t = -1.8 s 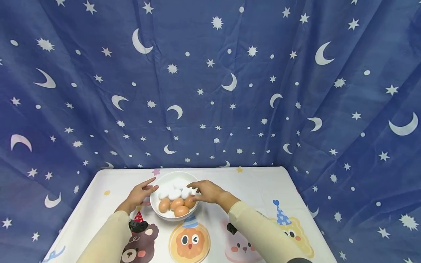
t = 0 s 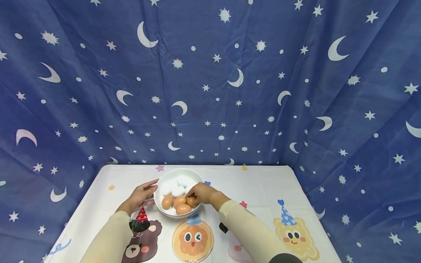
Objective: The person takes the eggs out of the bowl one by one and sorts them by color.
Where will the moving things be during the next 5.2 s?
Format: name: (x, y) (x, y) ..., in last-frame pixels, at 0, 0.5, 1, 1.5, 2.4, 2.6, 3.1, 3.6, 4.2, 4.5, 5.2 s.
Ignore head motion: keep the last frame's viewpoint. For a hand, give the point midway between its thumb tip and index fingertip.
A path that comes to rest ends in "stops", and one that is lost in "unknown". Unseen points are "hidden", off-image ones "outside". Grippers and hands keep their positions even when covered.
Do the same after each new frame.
brown egg: (192, 201) (191, 200) (188, 196) (196, 180) (222, 183) stops
right hand: (189, 202) (188, 200) (185, 194) (194, 176) (221, 179) (221, 180) (222, 181) (222, 181) (221, 180) (221, 180) (223, 176)

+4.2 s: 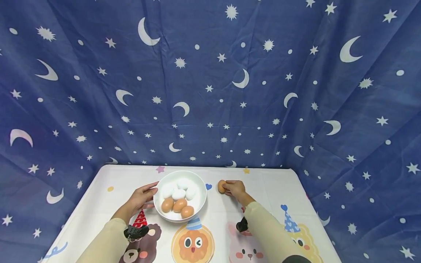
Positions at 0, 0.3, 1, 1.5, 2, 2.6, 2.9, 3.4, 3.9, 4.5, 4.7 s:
brown egg: (187, 212) (187, 212) (187, 212) (187, 212) (187, 212) (187, 212) (186, 212) (185, 212) (185, 212) (183, 204) (184, 200)
right hand: (223, 183) (223, 183) (225, 179) (212, 176) (192, 191) (187, 209) (186, 211) (183, 211) (183, 211) (182, 202) (182, 198)

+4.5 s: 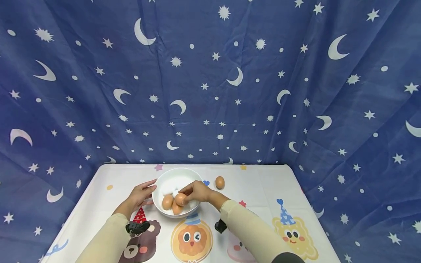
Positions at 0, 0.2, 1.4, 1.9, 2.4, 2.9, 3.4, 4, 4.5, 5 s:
brown egg: (181, 199) (181, 195) (220, 170) (232, 178) stops
right hand: (180, 198) (180, 194) (220, 166) (233, 175) (232, 179) (232, 179) (232, 179) (233, 177) (219, 171) (193, 185)

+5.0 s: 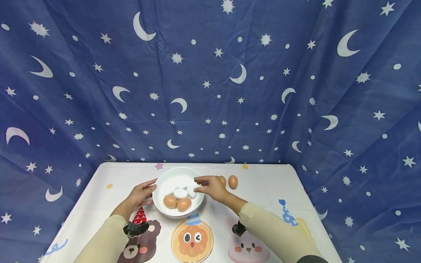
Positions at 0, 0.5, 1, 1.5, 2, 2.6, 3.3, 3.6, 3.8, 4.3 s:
brown egg: (184, 205) (184, 205) (183, 207) (183, 207) (179, 202) (184, 189) (211, 175) (224, 170) (233, 170) (244, 173)
right hand: (194, 185) (182, 201) (181, 206) (181, 206) (179, 201) (184, 187) (210, 174) (224, 169) (233, 168) (244, 172)

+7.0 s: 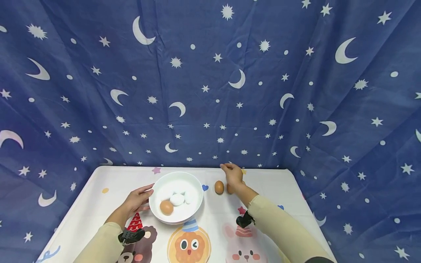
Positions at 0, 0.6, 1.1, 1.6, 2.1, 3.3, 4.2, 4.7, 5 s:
brown egg: (166, 207) (166, 207) (166, 208) (165, 207) (164, 207) (180, 195) (226, 178) (248, 176) (255, 180)
right hand: (222, 165) (169, 199) (165, 205) (164, 206) (164, 207) (179, 195) (226, 177) (247, 175) (255, 179)

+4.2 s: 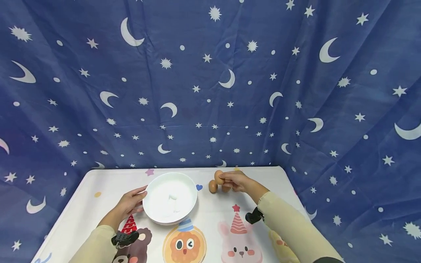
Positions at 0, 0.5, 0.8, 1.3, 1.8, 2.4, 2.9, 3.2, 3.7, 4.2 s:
brown egg: (219, 177) (241, 174) (248, 177) (250, 185) (246, 185) stops
right hand: (219, 176) (240, 173) (248, 177) (250, 184) (247, 184) (247, 183) (249, 177) (236, 162) (186, 186) (175, 199)

